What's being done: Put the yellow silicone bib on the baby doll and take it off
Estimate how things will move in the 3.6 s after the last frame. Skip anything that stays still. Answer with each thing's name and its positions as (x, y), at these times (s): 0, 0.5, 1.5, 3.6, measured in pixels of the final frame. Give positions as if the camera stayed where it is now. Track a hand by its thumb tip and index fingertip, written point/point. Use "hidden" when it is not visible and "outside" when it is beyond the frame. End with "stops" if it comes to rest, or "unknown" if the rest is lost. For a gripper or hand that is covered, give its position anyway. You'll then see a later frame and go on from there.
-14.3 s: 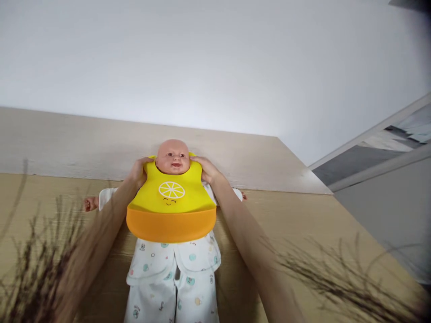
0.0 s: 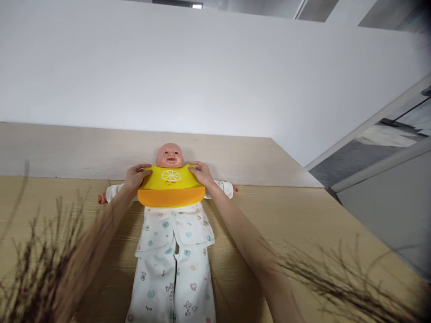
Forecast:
left hand: (158, 169)/(150, 167) (155, 168)/(149, 166) (189, 205)/(192, 208) (185, 207)/(189, 206)

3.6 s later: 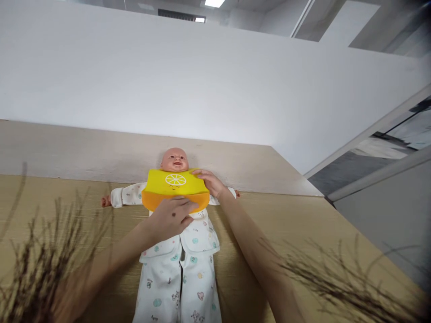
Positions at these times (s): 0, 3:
left hand: (189, 212)/(193, 211) (176, 206)/(179, 215)
right hand: (195, 177)/(194, 175) (192, 203)/(197, 217)

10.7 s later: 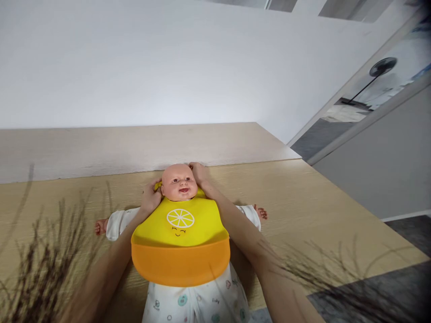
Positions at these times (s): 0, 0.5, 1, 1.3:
left hand: (163, 189)/(166, 183) (163, 189)/(167, 183) (160, 184)/(163, 181) (159, 177)/(157, 175)

